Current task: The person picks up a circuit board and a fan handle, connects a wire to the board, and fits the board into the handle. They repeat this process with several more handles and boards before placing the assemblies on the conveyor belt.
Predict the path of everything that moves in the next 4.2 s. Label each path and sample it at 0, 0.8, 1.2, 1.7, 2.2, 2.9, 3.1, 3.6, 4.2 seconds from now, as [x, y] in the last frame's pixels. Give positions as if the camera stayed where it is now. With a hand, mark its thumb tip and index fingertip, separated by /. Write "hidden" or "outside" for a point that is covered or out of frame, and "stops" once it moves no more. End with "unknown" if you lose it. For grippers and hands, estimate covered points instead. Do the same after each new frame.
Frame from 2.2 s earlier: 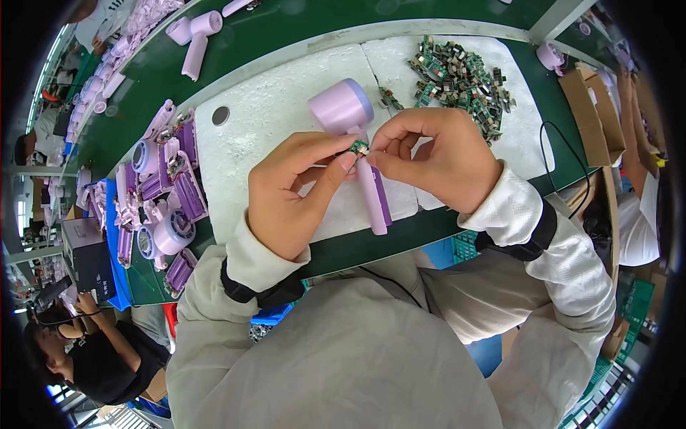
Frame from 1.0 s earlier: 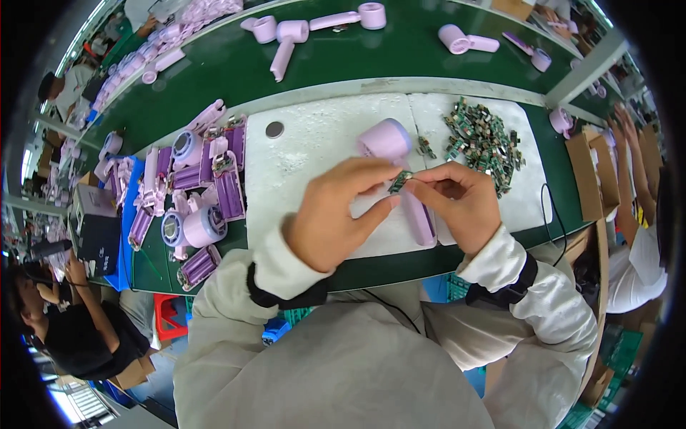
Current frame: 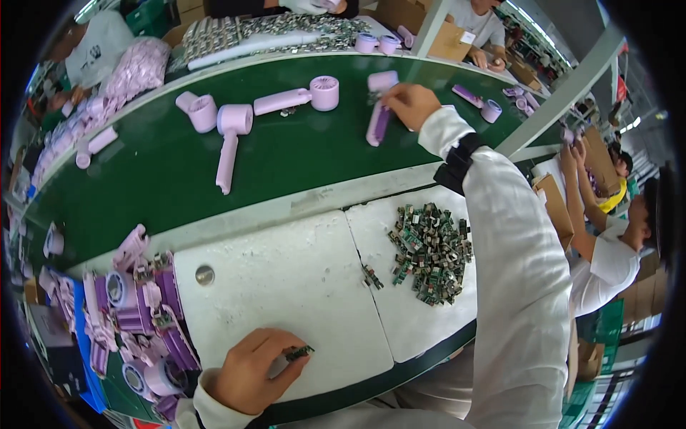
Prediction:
lilac handheld fan body with purple batteries: [379, 107] [419, 106] stops
small green circuit board: [298, 352] [270, 328] [284, 343] [319, 387] [333, 392] [334, 392] [331, 395] [311, 359] [287, 339]
pink fan body with open empty handle: hidden [432, 158] [351, 338] [336, 348] [353, 346] [355, 350] [357, 353] [351, 349] [355, 345]
left hand: [304, 361]/[299, 348] [280, 342]/[272, 322] [290, 348]/[289, 331] [321, 392]/[333, 380] [335, 398]/[343, 386] [340, 399]/[346, 386] [339, 407]/[344, 392] [315, 368]/[315, 350] [294, 346]/[290, 331]
right hand: [380, 105]/[382, 99] [458, 184]/[458, 104] [391, 317]/[353, 309] [367, 324]/[343, 320] [361, 361]/[349, 351] [362, 370]/[342, 361] [362, 373]/[345, 363] [345, 365]/[334, 354] [557, 163]/[551, 159]

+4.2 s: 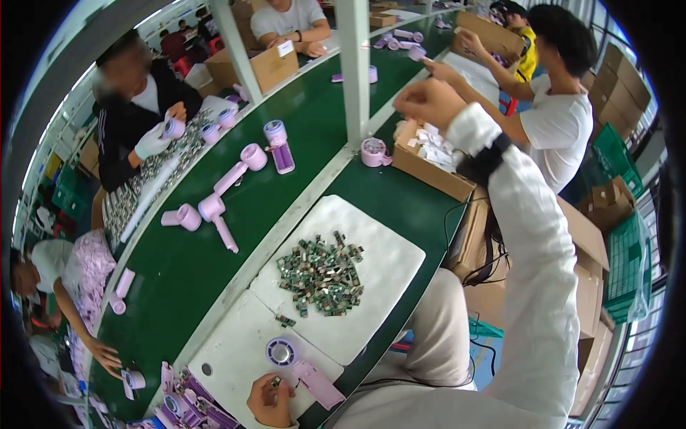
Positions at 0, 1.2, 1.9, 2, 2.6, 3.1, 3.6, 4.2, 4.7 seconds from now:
small green circuit board: [274, 382] hidden [255, 376] [260, 368] [267, 375] [275, 372] [246, 350] [254, 372] [274, 366]
lilac handheld fan body with purple batteries: [362, 76] [359, 62] [415, 55] [409, 84] [264, 164] [256, 173] stops
pink fan body with open empty handle: [219, 220] [219, 220] [219, 220] [219, 220] [219, 220] [260, 166] [233, 334] [239, 365] [239, 365]
left hand: [285, 383]/[277, 375] [247, 427]/[249, 420] [262, 381]/[256, 373] [264, 375]/[258, 366] [274, 380]/[270, 369] [281, 378]/[276, 366] [252, 356]/[249, 345] [261, 379]/[254, 367] [279, 375]/[274, 360]
right hand: [401, 108]/[397, 107] [369, 66]/[369, 48] [440, 60]/[438, 29] [428, 81]/[422, 54] [277, 157]/[292, 139] [271, 166]/[276, 171] [271, 333]/[279, 334] [302, 373]/[291, 369] [300, 369]/[293, 362]

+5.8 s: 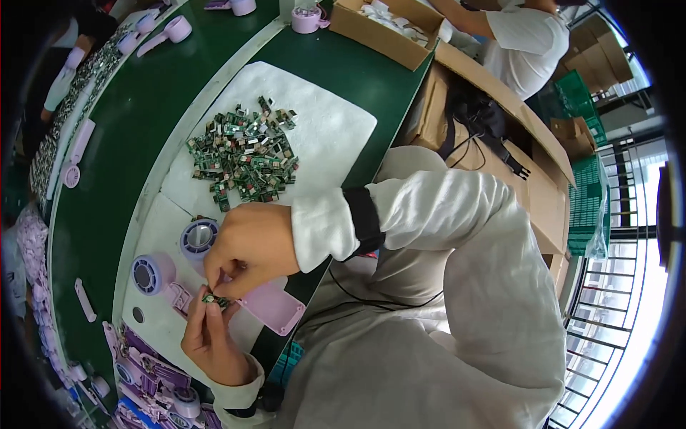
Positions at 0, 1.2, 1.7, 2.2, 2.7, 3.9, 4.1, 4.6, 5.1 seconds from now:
small green circuit board: [214, 300] [252, 303] [243, 298] [246, 295] [243, 297] [247, 282] [247, 282] [248, 281] [240, 261]
pink fan body with open empty handle: [236, 273] [239, 282] [233, 275] [236, 272] [233, 276] [244, 265] [244, 266] [243, 265] [242, 253]
left hand: [209, 308]/[202, 287] [242, 319]/[230, 299] [232, 313]/[219, 291] [234, 310]/[222, 288] [237, 309]/[225, 290] [237, 302]/[226, 283] [237, 304]/[226, 285] [240, 304]/[227, 286] [230, 295]/[203, 277]
right hand: [227, 294]/[224, 286] [248, 296]/[239, 291] [246, 288]/[234, 286] [267, 284]/[247, 293] [259, 294]/[240, 297] [252, 280]/[240, 277] [252, 279]/[240, 278] [248, 279]/[238, 279] [239, 268]/[236, 264]

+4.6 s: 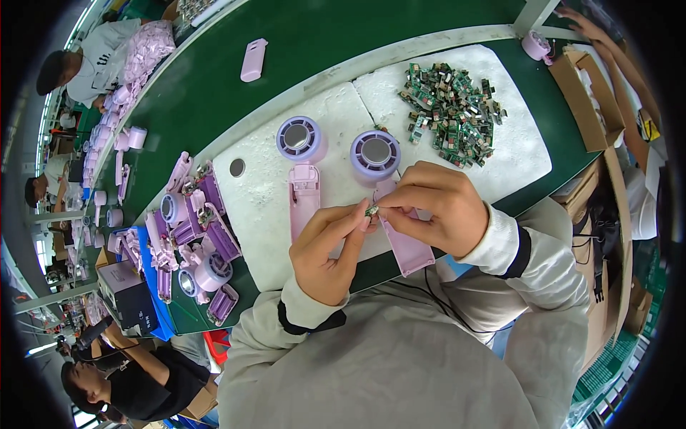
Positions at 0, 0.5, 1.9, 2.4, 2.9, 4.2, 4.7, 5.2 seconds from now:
small green circuit board: [372, 212] [378, 191] outside outside outside outside hidden hidden
pink fan body with open empty handle: [388, 197] [391, 187] outside outside outside outside hidden hidden
pink fan body with open empty handle: outside outside outside outside outside [400, 188] stops
small green circuit board: [382, 129] hidden [393, 136] [393, 139] [381, 143] [373, 218] [369, 226] [361, 211]
left hand: [363, 227]/[369, 203] [367, 213]/[365, 181] [393, 158]/[395, 137] [391, 158]/[393, 141] [377, 168]/[382, 146] [389, 233]/[387, 209] [375, 238]/[370, 210] [364, 229]/[359, 201]
right hand: [394, 212]/[390, 206] [393, 197]/[393, 192] outside outside outside [397, 137]/[389, 125] [410, 210]/[390, 200] [397, 214]/[379, 205]

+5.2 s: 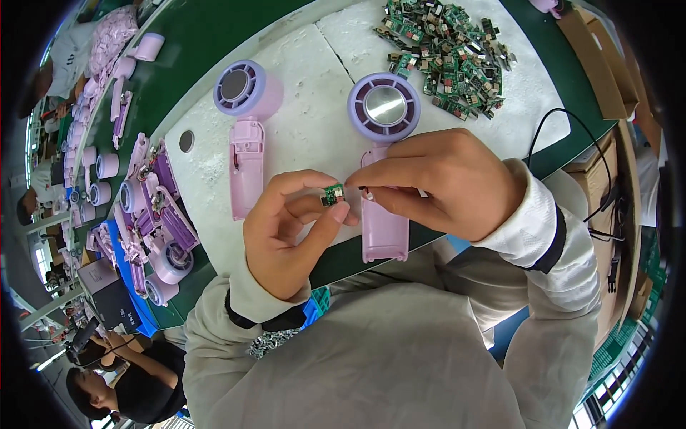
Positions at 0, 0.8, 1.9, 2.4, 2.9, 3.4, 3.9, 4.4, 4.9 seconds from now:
pink fan body with open empty handle: [384, 161] [380, 158] [369, 170] [378, 171] [380, 180] [382, 169] [368, 171] [371, 173] [377, 168]
small green circuit board: [333, 194] [328, 183] [321, 194] [341, 187] [349, 197] [353, 193] [338, 177] [349, 187] [352, 187]
left hand: [340, 217]/[332, 181] [335, 206]/[326, 170] [336, 205]/[316, 177] [335, 205]/[334, 167] [336, 215]/[341, 185] [339, 208]/[348, 183] [326, 194]/[330, 163] [338, 202]/[345, 173] [334, 207]/[339, 177]
right hand: [385, 199]/[359, 186] [381, 181]/[363, 169] [366, 195]/[351, 180] [374, 194]/[369, 177] [382, 191]/[371, 181] [381, 187]/[372, 174] [374, 196]/[356, 184] [384, 186]/[373, 175] [375, 203]/[371, 191]

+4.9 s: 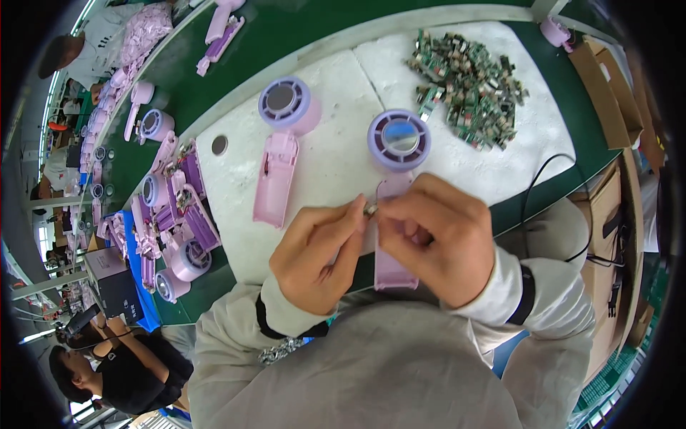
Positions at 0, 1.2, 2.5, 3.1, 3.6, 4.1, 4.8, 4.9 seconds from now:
pink fan body with open empty handle: [398, 193] outside [151, 56] [151, 56] hidden hidden hidden hidden
small green circuit board: hidden [413, 100] [417, 235] [421, 228] [421, 217] [421, 219] [428, 208] [431, 206]
pink plastic handle cover: hidden outside [290, 17] outside [127, 109] [68, 181] [152, 271] [152, 271]
left hand: [350, 228]/[359, 200] [412, 114]/[407, 91] [418, 255]/[420, 231] [422, 246]/[424, 225] [428, 243]/[426, 222] [426, 240]/[429, 223] [433, 242]/[434, 219] [440, 238]/[439, 215]
right hand: [390, 227]/[388, 215] outside [290, 25]/[283, 14] outside [124, 73]/[126, 63] [55, 146]/[64, 128] [131, 185]/[131, 178] [141, 156]/[138, 154]

